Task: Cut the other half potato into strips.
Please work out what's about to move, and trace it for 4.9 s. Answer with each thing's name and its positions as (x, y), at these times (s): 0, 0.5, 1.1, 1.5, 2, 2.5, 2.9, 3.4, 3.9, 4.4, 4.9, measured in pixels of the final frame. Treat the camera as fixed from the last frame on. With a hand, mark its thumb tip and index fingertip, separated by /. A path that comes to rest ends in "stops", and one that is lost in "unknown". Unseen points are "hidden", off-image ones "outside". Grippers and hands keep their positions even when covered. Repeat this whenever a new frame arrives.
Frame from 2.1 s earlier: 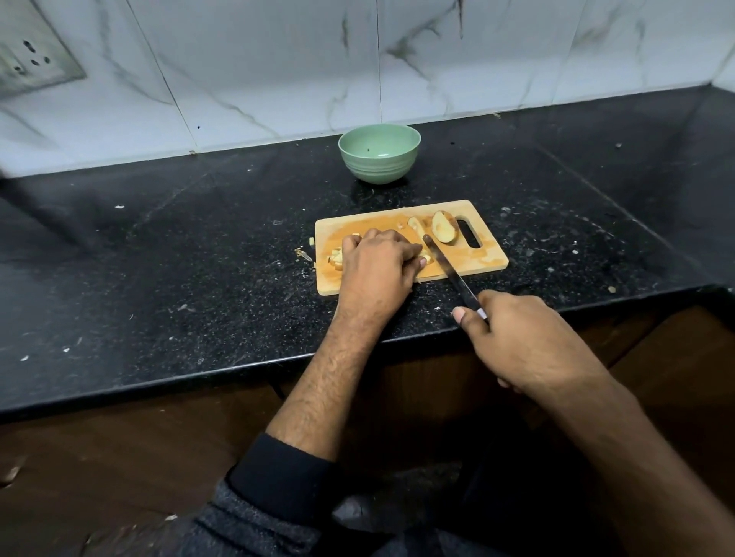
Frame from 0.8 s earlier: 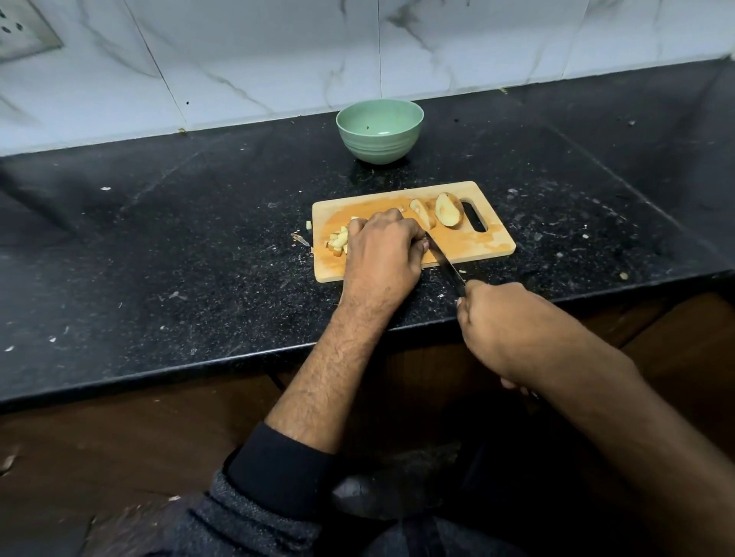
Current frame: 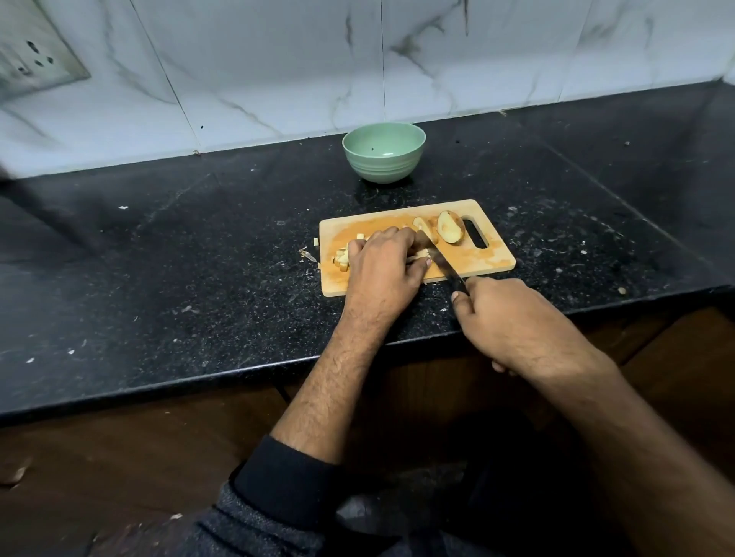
black-handled kitchen knife: (450, 273) (451, 274) (471, 294) (462, 274) (453, 284) (443, 276) (452, 294) (461, 303) (442, 282) (439, 277) (443, 289)
left hand: (429, 255)/(421, 242) (429, 262)/(426, 230) (434, 260)/(442, 246) (430, 259)/(420, 220) (424, 255)/(416, 245) (420, 256)/(418, 253) (421, 254)/(418, 251) (423, 256)/(416, 247) (417, 256)/(411, 255) stops
right hand: (454, 284)/(464, 309) (450, 286)/(463, 308) (471, 316)/(489, 335) (463, 293)/(482, 319) (449, 298)/(467, 319) (441, 287)/(454, 310) (459, 313)/(467, 332) (463, 314)/(476, 342) (444, 296)/(458, 316) (459, 297)/(462, 307) (460, 312)/(468, 324)

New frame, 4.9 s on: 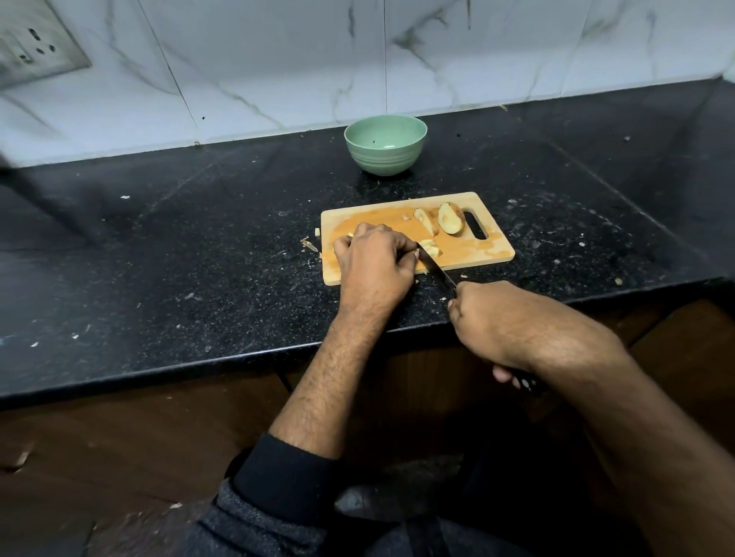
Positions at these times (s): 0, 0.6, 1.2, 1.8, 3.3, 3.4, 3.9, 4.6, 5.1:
black-handled kitchen knife: (443, 278) (455, 270) (434, 275) (444, 290) (417, 246) (421, 244) (432, 256) (453, 236) (460, 232)
pale potato slice cut into strips: (424, 249) (421, 249) (422, 249) (422, 248) (390, 238) (389, 239) (388, 235) hidden hidden
left hand: (414, 249)/(414, 245) (416, 247)/(408, 238) (408, 251)/(408, 249) (400, 248)/(404, 246) (371, 230)/(378, 218) (371, 230)/(378, 219) (399, 224)/(395, 220) (422, 219)/(416, 211) (439, 225)/(423, 208)
right hand: (459, 301)/(467, 313) (458, 284)/(469, 312) (439, 288)/(451, 308) (475, 327)/(469, 329) (416, 259)/(428, 280) (420, 260)/(432, 277) (432, 269)/(448, 290) (458, 250)/(464, 269) (465, 242)/(469, 267)

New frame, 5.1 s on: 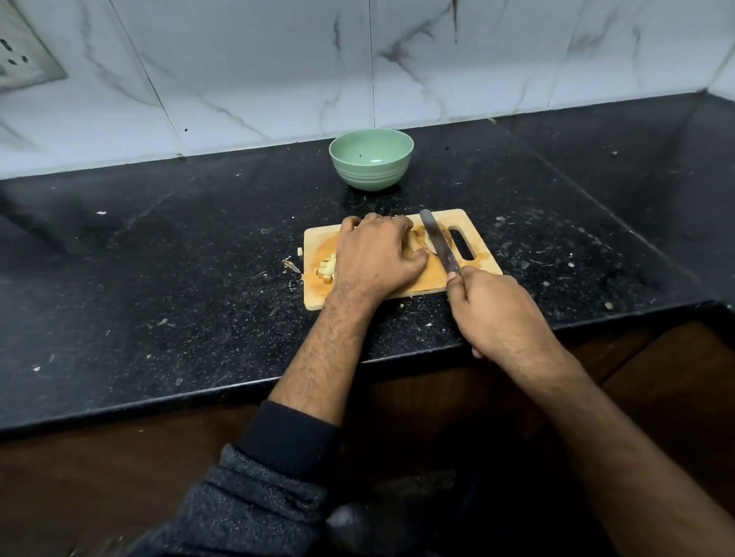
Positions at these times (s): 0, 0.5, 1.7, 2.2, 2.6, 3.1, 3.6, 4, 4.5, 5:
black-handled kitchen knife: (446, 255) (436, 270) (433, 276) (448, 304) (455, 276) (442, 282) (438, 279) (439, 280) (436, 275) (458, 302)
skin-on potato slice: (411, 243) (404, 264) stops
left hand: (425, 246)/(409, 228) (421, 272)/(401, 246) (415, 268)/(404, 246) (415, 269)/(402, 244) (423, 271)/(402, 249) (422, 269)/(407, 243) (423, 269)/(407, 253) (423, 267)/(408, 246) stops
right hand: (450, 265)/(456, 291) (440, 285)/(447, 308) (437, 286)/(448, 307) (454, 317)/(460, 338) (460, 291)/(468, 320) (446, 292)/(458, 323) (446, 292)/(450, 313) (442, 293)/(447, 317) (438, 288)/(440, 302) (464, 315)/(471, 337)

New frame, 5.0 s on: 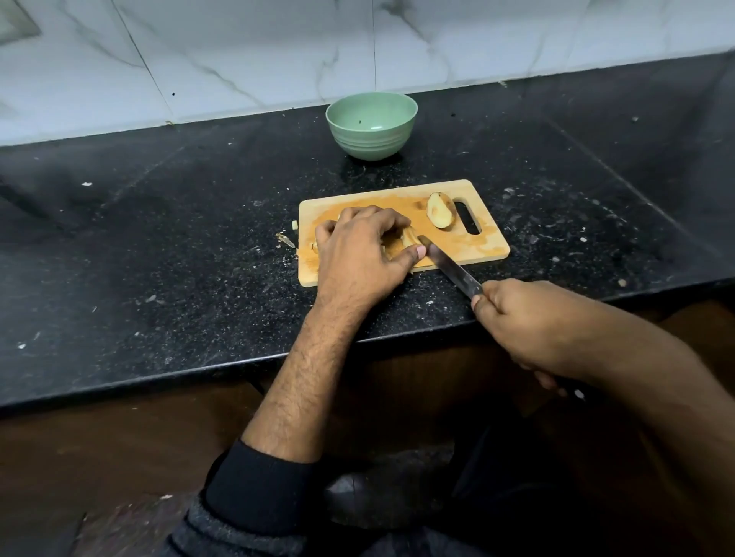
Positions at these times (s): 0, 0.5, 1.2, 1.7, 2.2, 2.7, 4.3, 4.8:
black-handled kitchen knife: (462, 279) (479, 265) (476, 270) (489, 269) (464, 274) (441, 269) hidden (444, 277)
skin-on potato slice: (409, 238) (410, 236) (421, 237) (425, 241) (427, 240) (416, 247) stops
left hand: (424, 241)/(407, 218) (428, 240)/(408, 213) (427, 238)/(421, 232) (441, 252)/(427, 224) (428, 228)/(406, 225) (416, 246)/(406, 221) (420, 246)/(418, 224) (418, 245)/(414, 222)
right hand: (468, 292)/(475, 315) (482, 282)/(497, 320) (481, 288)/(497, 321) (496, 292)/(512, 324) (459, 289)/(473, 328) (435, 281)/(453, 312) unknown

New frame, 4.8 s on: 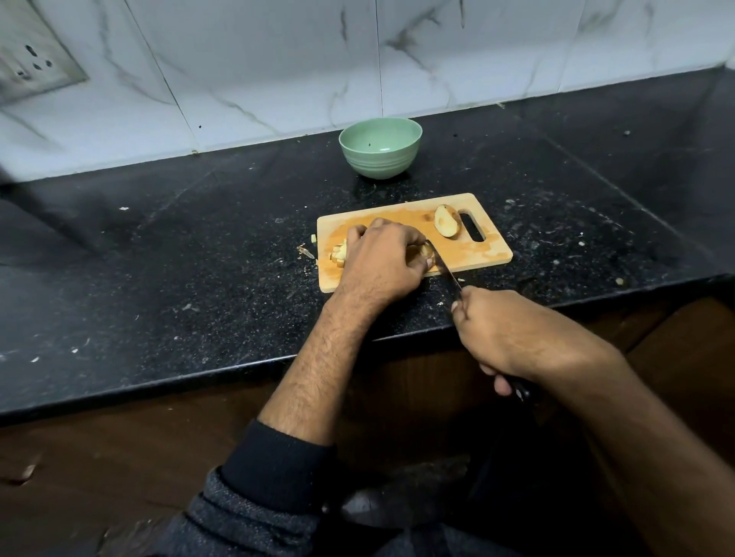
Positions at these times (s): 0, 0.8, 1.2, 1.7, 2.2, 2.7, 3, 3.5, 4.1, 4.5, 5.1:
black-handled kitchen knife: (452, 280) (443, 261) (441, 261) (458, 271) (469, 272) (459, 268) (454, 267) (447, 260) (467, 287) (446, 267) (449, 278)
left hand: (427, 252)/(423, 232) (426, 258)/(414, 231) (424, 258)/(420, 235) (441, 253)/(411, 231) (418, 251)/(419, 213) (427, 242)/(421, 235) (426, 242)/(423, 235) (425, 242)/(425, 238) (426, 242)/(420, 234) (418, 245)/(414, 236) (420, 242)/(416, 238)
right hand: (462, 308)/(466, 319) (442, 273)/(455, 298) (439, 274)/(452, 296) (457, 282)/(469, 310) (471, 286)/(482, 315) (460, 281)/(477, 312) (462, 281)/(475, 301) (454, 273)/(463, 287) (477, 297)/(489, 326) (453, 277)/(467, 304) (467, 304)/(473, 310)

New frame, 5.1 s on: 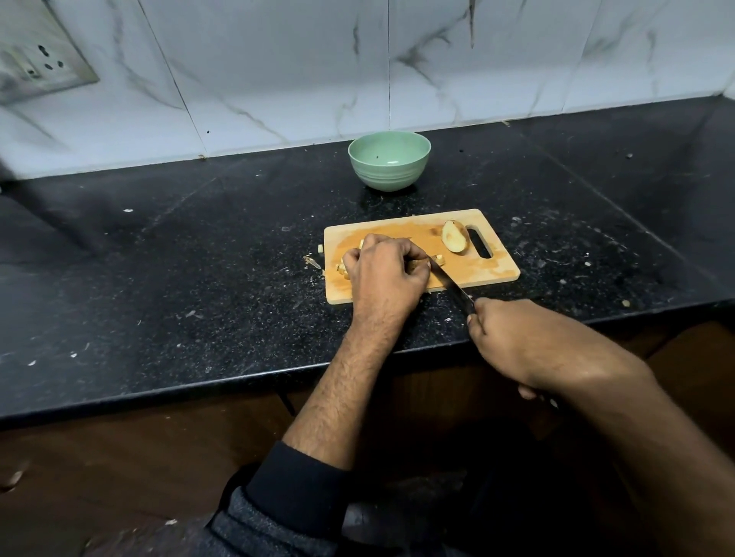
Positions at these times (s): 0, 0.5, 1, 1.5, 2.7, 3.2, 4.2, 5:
black-handled kitchen knife: (457, 294) (469, 283) (448, 280) (454, 299) (440, 284) (456, 304) (439, 287) (452, 312)
left hand: (428, 257)/(424, 252) (426, 260)/(415, 240) (424, 260)/(418, 252) (422, 259)/(418, 252) (414, 262)/(414, 253) (415, 261)/(414, 256) (402, 263)/(409, 258) (403, 260)/(407, 256)
right hand: (476, 321)/(481, 327) (475, 296)/(489, 328) (452, 288)/(468, 314) (467, 320)/(472, 334) (448, 294)/(463, 317) (468, 326)/(483, 346) (428, 304)/(459, 322) (445, 343)/(472, 356)

